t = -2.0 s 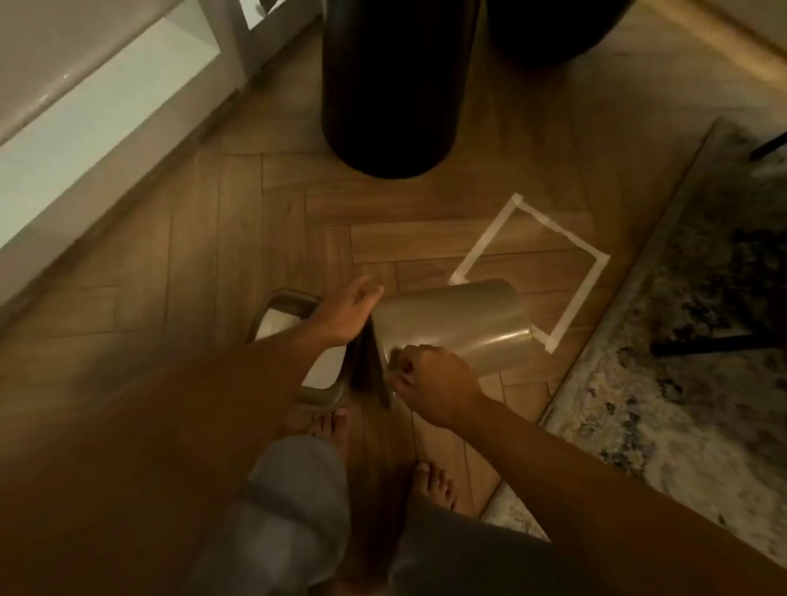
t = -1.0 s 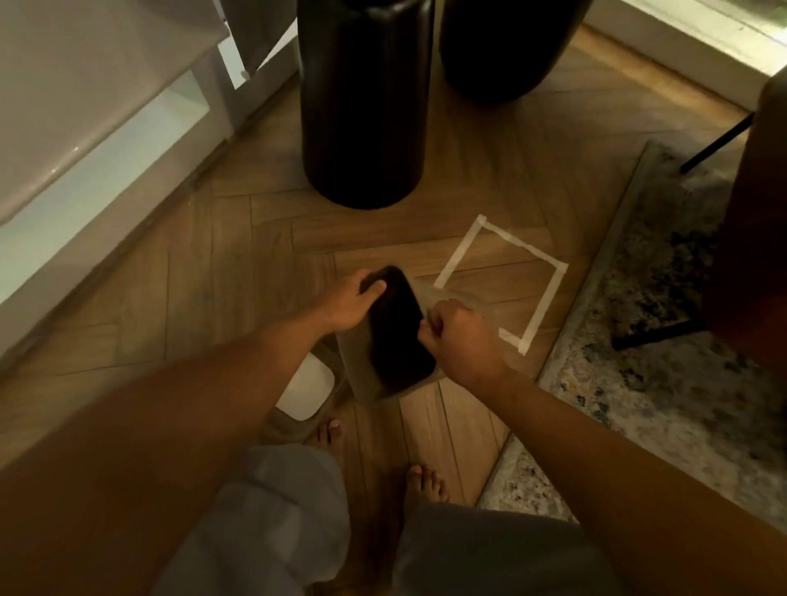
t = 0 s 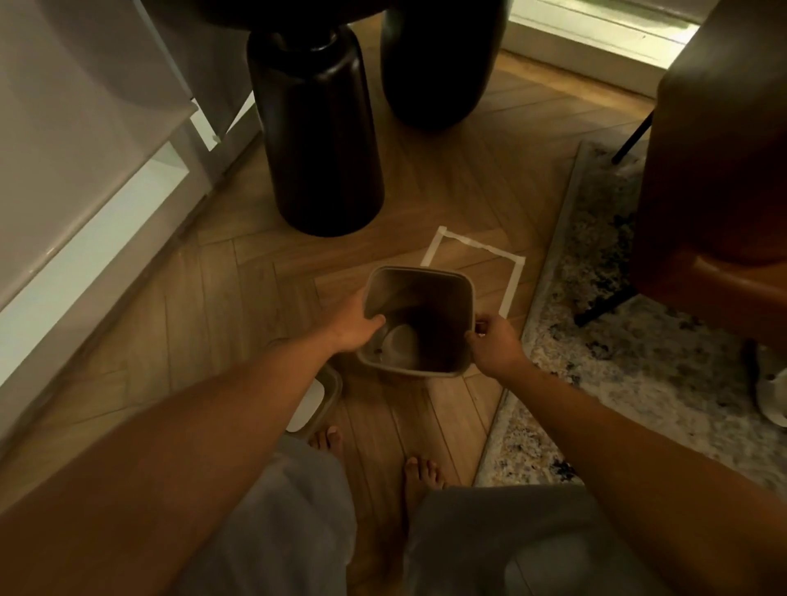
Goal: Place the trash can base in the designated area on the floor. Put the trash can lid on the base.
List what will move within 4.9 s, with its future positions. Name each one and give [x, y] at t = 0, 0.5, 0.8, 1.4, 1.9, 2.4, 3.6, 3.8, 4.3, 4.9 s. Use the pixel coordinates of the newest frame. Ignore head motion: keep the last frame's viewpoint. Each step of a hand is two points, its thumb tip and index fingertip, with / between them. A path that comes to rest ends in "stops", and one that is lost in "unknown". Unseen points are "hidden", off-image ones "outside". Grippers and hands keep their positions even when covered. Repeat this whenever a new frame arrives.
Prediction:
beige trash can base: [417, 323] [428, 339] [420, 339] [416, 350] stops
trash can lid with white swing flap: [304, 398] [304, 398] [304, 398] [304, 398] [302, 400] [306, 390] [338, 262] [360, 250] [404, 264] [427, 326]
left hand: [384, 315]/[384, 294] [399, 337]/[391, 297] [388, 322]/[377, 288] [259, 348]/[243, 333] [230, 393]/[228, 392] [239, 369]/[238, 366] [257, 261]/[244, 254] [294, 256]/[295, 251] [363, 273]/[347, 263] [401, 315]/[379, 294]
right hand: [469, 334]/[467, 323] [464, 373]/[478, 338] [449, 334]/[458, 300] [320, 310]/[319, 288] [272, 363]/[273, 344] [264, 390]/[271, 372] [346, 227]/[343, 233] [386, 214]/[379, 218] [453, 235]/[441, 250] [477, 304]/[477, 329]

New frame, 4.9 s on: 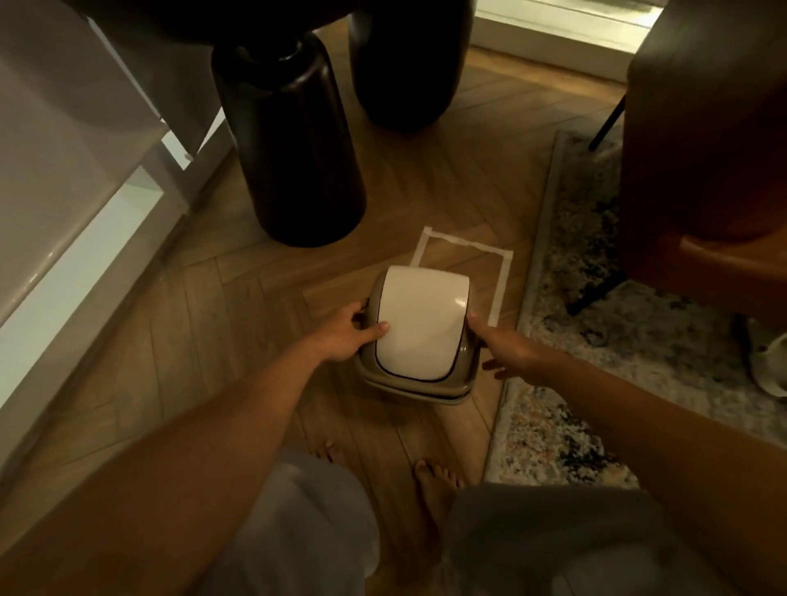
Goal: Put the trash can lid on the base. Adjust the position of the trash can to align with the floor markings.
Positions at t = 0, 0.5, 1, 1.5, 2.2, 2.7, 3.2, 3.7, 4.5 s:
beige trash can base: [416, 375] [416, 375] [416, 375] hidden hidden hidden hidden hidden [453, 363]
trash can lid with white swing flap: [421, 329] [428, 332] [428, 334] [427, 339] [430, 336] [445, 349] [449, 358] [451, 370] [461, 330]
left hand: [393, 324]/[369, 303] [393, 342]/[377, 305] [388, 341]/[380, 309] [390, 343]/[379, 313] [390, 339]/[377, 317] [407, 357]/[387, 322] [428, 357]/[402, 337] [432, 401]/[392, 342] [421, 333]/[408, 316]
right hand: [469, 306]/[471, 329] [457, 347]/[469, 344] [452, 358]/[463, 361] [455, 361]/[462, 351] [460, 357]/[470, 336] [460, 392]/[476, 352] [447, 417]/[495, 362] [453, 437]/[516, 375] [477, 351]/[522, 326]

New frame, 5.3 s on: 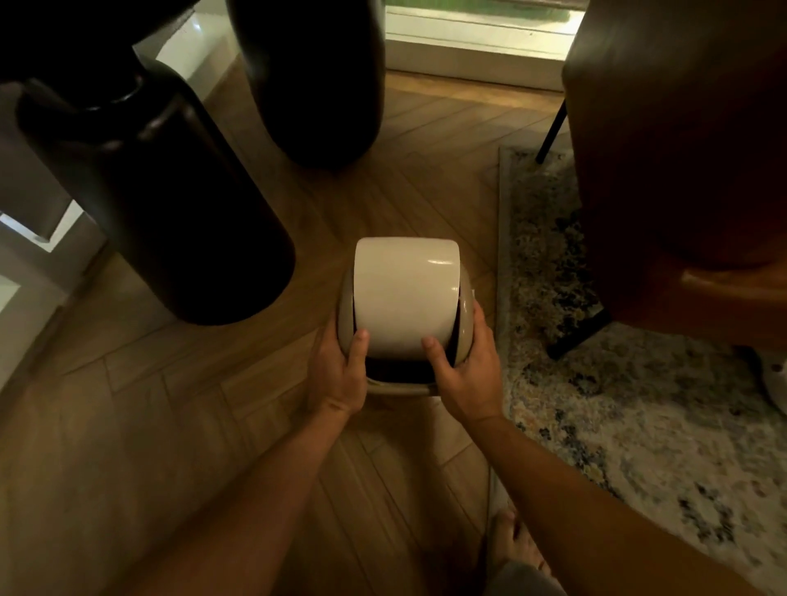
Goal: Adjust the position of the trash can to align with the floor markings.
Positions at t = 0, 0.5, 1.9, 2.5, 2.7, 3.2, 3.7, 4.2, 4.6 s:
beige trash can base: [403, 362] [399, 305] [406, 287] [423, 325] [429, 339] [435, 357] [421, 333] [420, 325] [419, 325]
trash can lid with white swing flap: [406, 311] [402, 242] [412, 217] [434, 255] [442, 268] [442, 288] [434, 261] [432, 254] [431, 254]
left hand: [361, 326]/[345, 304] [367, 245]/[351, 233] [395, 272]/[371, 213] [410, 313]/[385, 244] [416, 329]/[391, 255] [426, 355]/[384, 266] [402, 322]/[379, 261] [400, 313]/[377, 253] [400, 312]/[374, 248]
right hand: [428, 335]/[474, 295] [417, 268]/[457, 233] [428, 271]/[448, 210] [447, 318]/[481, 241] [454, 333]/[492, 255] [476, 361]/[523, 282] [459, 321]/[476, 277] [457, 315]/[476, 267] [454, 315]/[479, 264]

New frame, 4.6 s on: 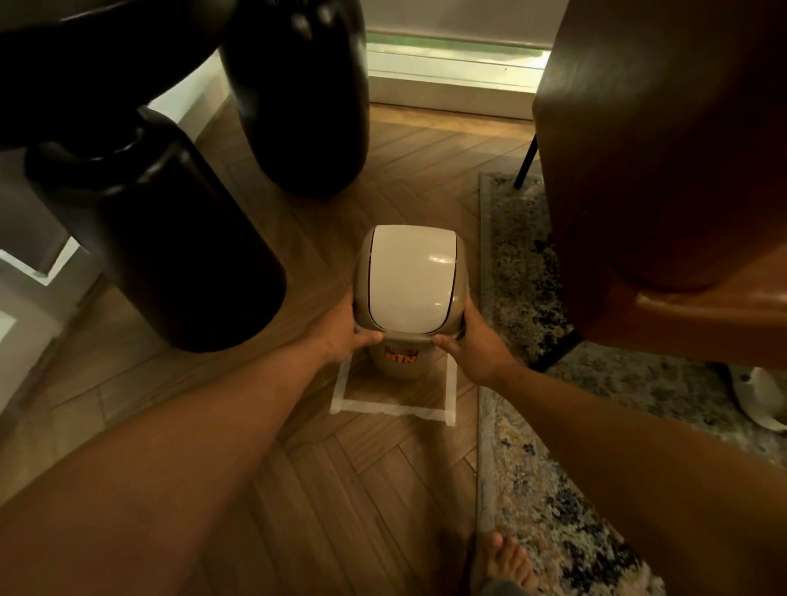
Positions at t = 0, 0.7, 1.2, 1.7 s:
left hand: [384, 338]/[358, 278] [377, 333]/[360, 263] [376, 329]/[347, 274] [368, 331]/[343, 295]
right hand: [434, 339]/[456, 290] [440, 344]/[461, 274] [441, 335]/[461, 291] [442, 342]/[455, 302]

